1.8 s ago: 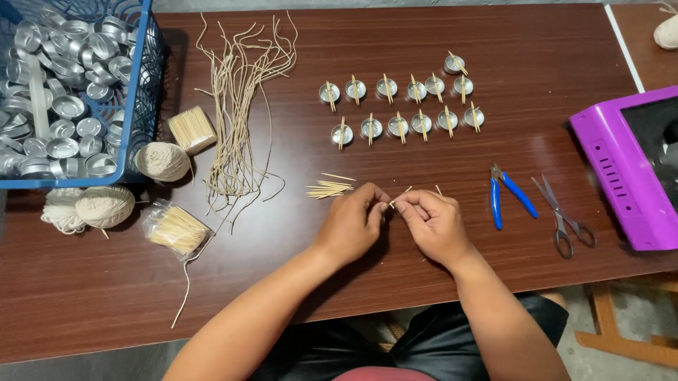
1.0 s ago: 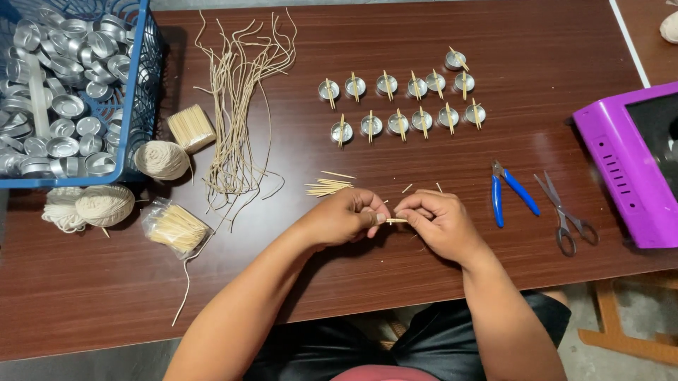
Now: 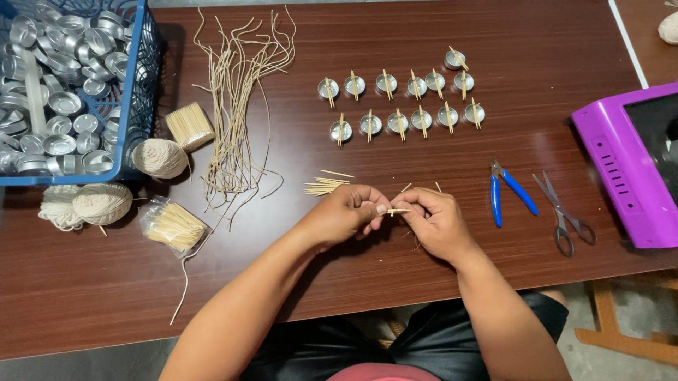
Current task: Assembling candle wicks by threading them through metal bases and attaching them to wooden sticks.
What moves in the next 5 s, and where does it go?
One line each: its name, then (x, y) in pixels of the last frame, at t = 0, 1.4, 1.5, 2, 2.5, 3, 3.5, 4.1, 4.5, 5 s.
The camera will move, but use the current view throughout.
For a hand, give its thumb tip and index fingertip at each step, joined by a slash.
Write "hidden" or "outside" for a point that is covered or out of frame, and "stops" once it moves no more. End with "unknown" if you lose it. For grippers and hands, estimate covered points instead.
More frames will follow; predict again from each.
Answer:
toothpick pair with tied wick: (395, 212) (385, 228) (383, 215) (392, 195) (392, 198) (392, 206) (398, 204) (399, 210) (401, 219) (402, 213)
left hand: (385, 208)/(387, 211) (376, 222)/(373, 227) (376, 211)/(373, 215) (381, 194)/(387, 192) (381, 200)/(384, 199) (386, 205)/(387, 207) (387, 205)/(387, 213) (389, 210)/(387, 221) (392, 219)/(389, 231) (393, 215)/(391, 226)
right hand: (397, 202)/(391, 205) (390, 217)/(387, 220) (391, 213)/(387, 215) (400, 200)/(392, 197) (397, 201)/(394, 198) (396, 205)/(391, 202) (401, 202)/(395, 203) (403, 206)/(396, 205) stops

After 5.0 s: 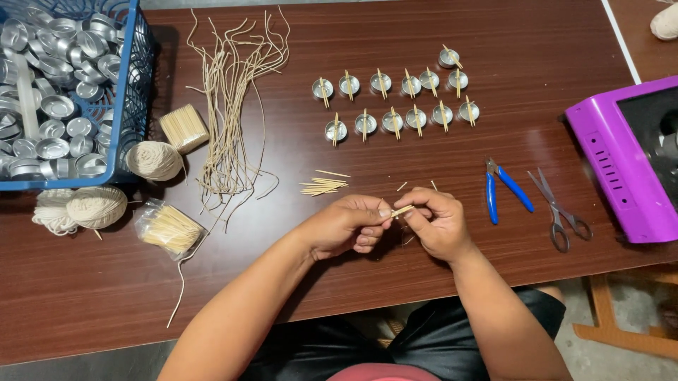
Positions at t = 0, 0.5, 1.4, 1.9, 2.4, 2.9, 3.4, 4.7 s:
toothpick pair with tied wick: (398, 212) (399, 214) (388, 196) (388, 196) (390, 197) (390, 201) (391, 203) (379, 183)
blue-handled cutters: (501, 186) (501, 186) (495, 185) (454, 237) (409, 242) (409, 242) (410, 241) (500, 185)
thin thread: (408, 238) (410, 237) (408, 235) (410, 237) hidden hidden hidden (528, 203)
left hand: (389, 214)/(387, 225) (389, 218)/(387, 228) (378, 205)/(375, 213) (378, 206)/(375, 215) (379, 207)/(378, 216) (382, 209)/(380, 219) (383, 209)/(381, 220) (379, 203)/(382, 201)
right hand: (400, 209)/(393, 206) (398, 208)/(393, 209) (475, 206)/(501, 172) (479, 248)/(449, 232) (429, 251)/(406, 240) (425, 247)/(405, 238) (426, 242)/(421, 244) (493, 199)/(503, 188)

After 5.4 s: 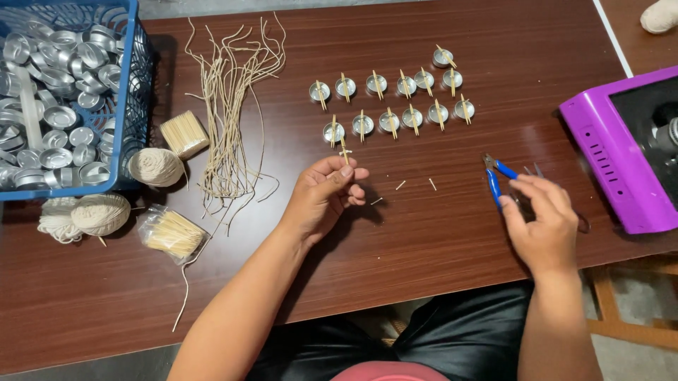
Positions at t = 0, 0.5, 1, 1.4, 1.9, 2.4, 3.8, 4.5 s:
toothpick pair with tied wick: (345, 153) (366, 163) (369, 170) (375, 177) (380, 177) (380, 180) (381, 193) (381, 182)
left hand: (350, 167)/(355, 164) (368, 179)/(374, 174) (365, 181)/(374, 181) (373, 188)/(379, 191) (376, 192)/(381, 193) (381, 196)/(384, 199) (371, 197)/(371, 204) (371, 188)/(376, 191)
right hand: (503, 198)/(511, 183) (465, 189)/(465, 175) (378, 168)/(371, 165) (376, 178)/(375, 179) (383, 173)/(388, 167) (383, 180)/(385, 180) (381, 194)/(380, 193) (388, 181)/(386, 177)

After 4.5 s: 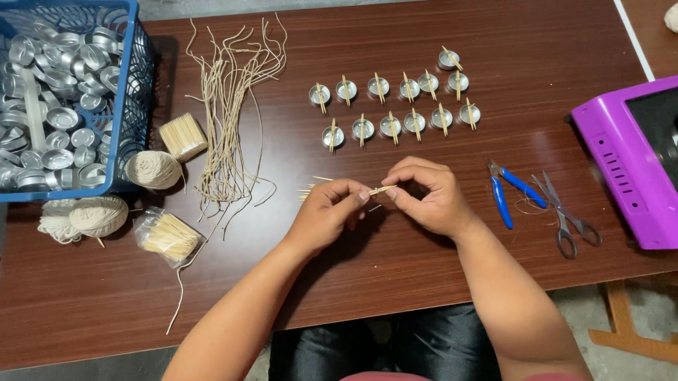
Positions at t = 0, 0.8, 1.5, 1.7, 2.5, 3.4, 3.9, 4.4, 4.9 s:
toothpick pair with tied wick: (378, 190) (379, 189) (376, 181) (375, 172) (386, 163) (402, 153) (393, 153) (372, 187) (367, 183)
metal tealight cup: hidden hidden hidden hidden hidden (32, 55) (362, 159) (369, 184) (365, 184)
left hand: (368, 196)/(374, 199) (368, 196)/(371, 205) (370, 190)/(378, 197) (372, 187)/(377, 190) (190, 73)/(192, 74) (41, 71)/(41, 72) (361, 172)/(356, 136) (370, 197)/(345, 151) (367, 197)/(343, 151)
right hand: (385, 189)/(383, 185) (389, 182)/(386, 179) (391, 178)/(384, 151) (375, 180)/(364, 177) (386, 175)/(375, 178) (398, 168)/(387, 171) (398, 165)/(398, 163) (375, 190)/(377, 180) (386, 174)/(384, 178)

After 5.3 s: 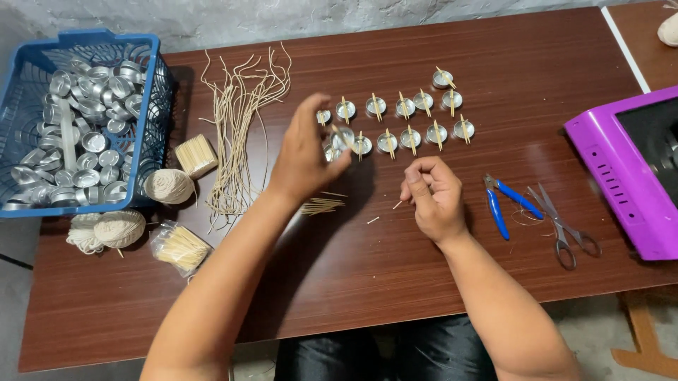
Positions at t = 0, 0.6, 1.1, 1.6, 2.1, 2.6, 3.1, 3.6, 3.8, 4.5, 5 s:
toothpick pair with tied wick: (342, 139) (386, 66) (402, 77) (410, 77) stops
metal tealight cup: (342, 139) (384, 66) (401, 78) (409, 77) stops
left hand: (345, 148)/(328, 97) (388, 70)/(388, 27) (399, 84)/(408, 39) (396, 80)/(415, 36) (400, 74)/(410, 24) (316, 198)/(324, 185) (321, 190)/(319, 194) (339, 206)/(339, 202) (345, 210)/(344, 206) (348, 213)/(353, 211) (338, 205)/(343, 201)
right hand: (410, 170)/(405, 175) (411, 178)/(408, 173) (401, 182)/(399, 178) (400, 182)/(399, 178) (409, 177)/(405, 175) (392, 193)/(389, 185) (377, 199)/(375, 191) (362, 201)/(357, 192) (361, 198)/(358, 200) (364, 194)/(363, 200) (373, 219)/(371, 214)

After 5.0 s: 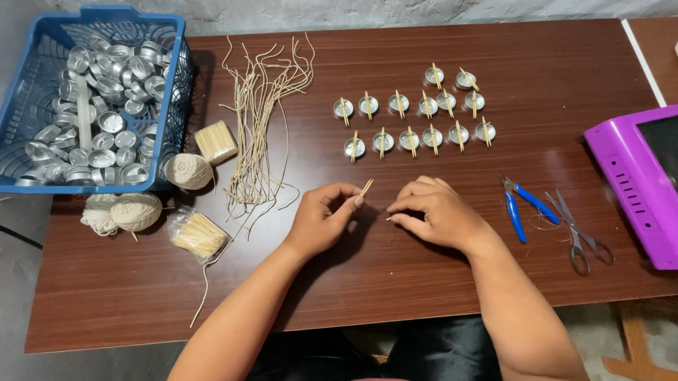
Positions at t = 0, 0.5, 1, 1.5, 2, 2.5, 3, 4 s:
pair of toothpicks: (364, 189) (373, 194) (384, 210) stops
short wick piece: (390, 218) (386, 197) (391, 199) (392, 200) (387, 204) (383, 210) (380, 213) hidden
left hand: (361, 201)/(366, 197) (367, 205)/(370, 202) (378, 220)/(381, 219) (377, 220)/(381, 220) (377, 219)/(381, 219) (374, 218)/(377, 221) (375, 215)/(378, 218) (379, 220)/(384, 236)
right hand: (395, 217)/(392, 211) (392, 198)/(387, 200) (396, 193)/(393, 196) (398, 192)/(395, 196) (390, 200)/(387, 205) (383, 209)/(381, 199) (379, 209)/(375, 210) (379, 213)/(377, 217)

